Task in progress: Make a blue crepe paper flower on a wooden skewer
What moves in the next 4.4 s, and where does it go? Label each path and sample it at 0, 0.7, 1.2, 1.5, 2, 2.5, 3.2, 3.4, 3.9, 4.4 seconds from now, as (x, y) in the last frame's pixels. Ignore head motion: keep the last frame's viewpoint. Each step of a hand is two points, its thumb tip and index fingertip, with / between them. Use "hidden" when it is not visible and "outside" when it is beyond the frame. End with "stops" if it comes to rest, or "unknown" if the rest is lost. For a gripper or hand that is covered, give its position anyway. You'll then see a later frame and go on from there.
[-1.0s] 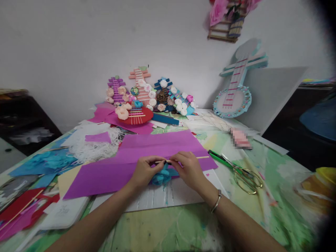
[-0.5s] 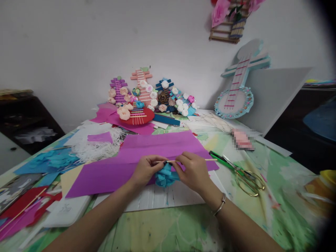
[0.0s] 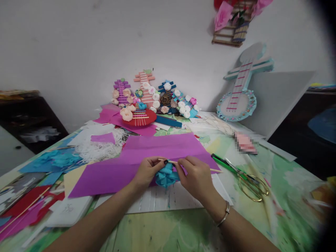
left hand: (168, 161)/(168, 161) (165, 164)/(165, 163) (168, 167)/(169, 164) (169, 169)/(171, 169) (170, 167)/(170, 166) (169, 168)/(171, 165) (167, 169)/(170, 160) (167, 170)/(170, 163) (168, 168)/(172, 165) (168, 167)/(172, 166)
right hand: (178, 163)/(178, 167) (177, 165)/(178, 170) (174, 164)/(183, 172) (174, 164)/(182, 174) (174, 163)/(181, 175) (174, 163)/(180, 170) (174, 165)/(179, 167) (173, 165)/(180, 166) (173, 165)/(181, 166) (175, 165)/(178, 165)

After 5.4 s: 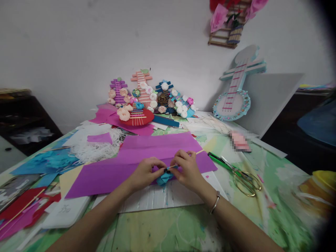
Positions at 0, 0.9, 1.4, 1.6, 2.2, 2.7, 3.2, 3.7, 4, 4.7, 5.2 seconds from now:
blue crepe paper flower: (164, 178) (163, 170) (163, 172) (165, 171) (165, 174) (164, 174) (164, 174) (164, 170) (164, 170) (163, 167) (163, 167)
wooden skewer: (184, 161) (178, 149) (177, 150) (177, 150) (180, 156) (180, 156) (180, 156) (182, 156) (180, 157) (179, 155) (178, 154)
left hand: (165, 170)/(169, 171) (164, 162)/(165, 162) (164, 163)/(165, 163) (164, 163)/(164, 164) (166, 168)/(166, 170) (163, 169)/(163, 170) (163, 173)/(163, 170) (161, 169)/(162, 168) (161, 170)/(161, 169) (159, 169)/(158, 165) (159, 170)/(157, 165)
right hand: (171, 168)/(171, 166) (166, 164)/(167, 166) (169, 172)/(168, 170) (175, 155)/(178, 160) (178, 153)/(180, 157) (176, 154)/(178, 156) (175, 155)/(177, 158) (176, 156)/(178, 158) (176, 156)/(176, 158) (177, 154)/(177, 154) (177, 153)/(178, 152)

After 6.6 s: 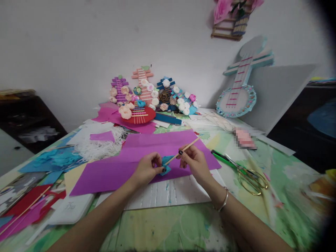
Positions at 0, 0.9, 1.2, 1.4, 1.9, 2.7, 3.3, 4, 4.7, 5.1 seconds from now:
wooden skewer: (181, 152) (180, 153) (181, 153) (180, 153) (180, 153) (180, 153) (180, 153) (181, 152) (181, 152) (201, 139)
left hand: (163, 169)/(160, 165) (163, 169)/(159, 165) (162, 170)/(159, 165) (163, 169)/(159, 165) (163, 170)/(159, 165) (162, 170)/(159, 165) (163, 170)/(160, 165) (165, 170)/(161, 164) (167, 172)/(161, 166) (170, 173)/(163, 166)
right hand: (180, 151)/(181, 150) (180, 151)/(180, 152) (180, 151)/(180, 153) (179, 151)/(179, 153) (179, 151)/(179, 153) (179, 152)/(179, 153) (177, 154)/(179, 152) (177, 155)/(176, 154) (177, 155)/(177, 155) (196, 143)/(195, 139)

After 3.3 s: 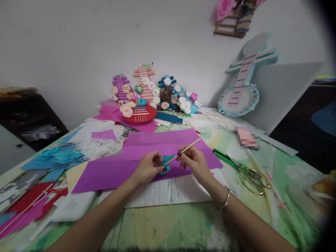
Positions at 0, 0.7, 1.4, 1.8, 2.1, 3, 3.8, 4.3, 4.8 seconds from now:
blue crepe paper flower: (165, 166) (167, 166) (167, 168) (169, 169) (169, 167) (170, 171) (169, 168) stops
wooden skewer: (182, 152) (182, 151) (183, 151) (203, 138) (199, 146) (183, 152) (181, 154) (182, 157) (182, 159)
left hand: (165, 169)/(161, 163) (166, 169)/(162, 163) (169, 170)/(163, 165) (172, 172)/(165, 164) (170, 167)/(166, 160) (169, 170)/(171, 160) (176, 174)/(174, 160) (170, 169)/(173, 162) (169, 168)/(173, 161)
right hand: (179, 153)/(180, 151) (179, 154)/(177, 153) (178, 154)/(179, 154) (198, 142)/(197, 138) (197, 144)/(191, 143) (176, 162)/(178, 160) (175, 166)/(175, 160) (176, 164)/(175, 158) (177, 164)/(174, 159)

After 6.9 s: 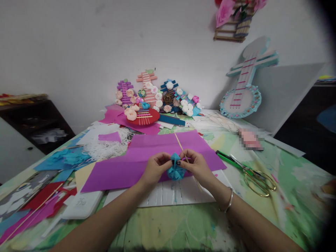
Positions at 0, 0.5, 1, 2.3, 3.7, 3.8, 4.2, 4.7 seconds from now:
blue crepe paper flower: (176, 169) (175, 169) (176, 168) (175, 167) (174, 172) (174, 173) (170, 171) (168, 173)
right hand: (177, 162)/(181, 160) (177, 162)/(181, 160) (177, 162)/(181, 162) (178, 162)/(182, 162) (176, 166)/(180, 164) (177, 166)/(180, 165) (187, 159)/(176, 156) (183, 162)/(175, 159)

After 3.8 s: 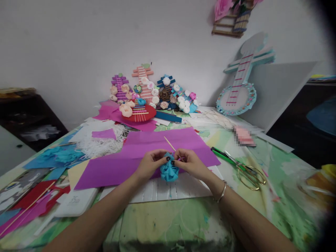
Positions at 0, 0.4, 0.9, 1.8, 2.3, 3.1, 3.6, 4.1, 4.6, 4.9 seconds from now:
right hand: (172, 163)/(175, 161) (183, 156)/(172, 153) (178, 158)/(171, 156) (179, 156)/(170, 154) (179, 155)/(174, 156) (172, 157)/(179, 160) (173, 158)/(179, 158) (174, 156)/(181, 158) (174, 158)/(178, 157) (176, 156)/(179, 161)

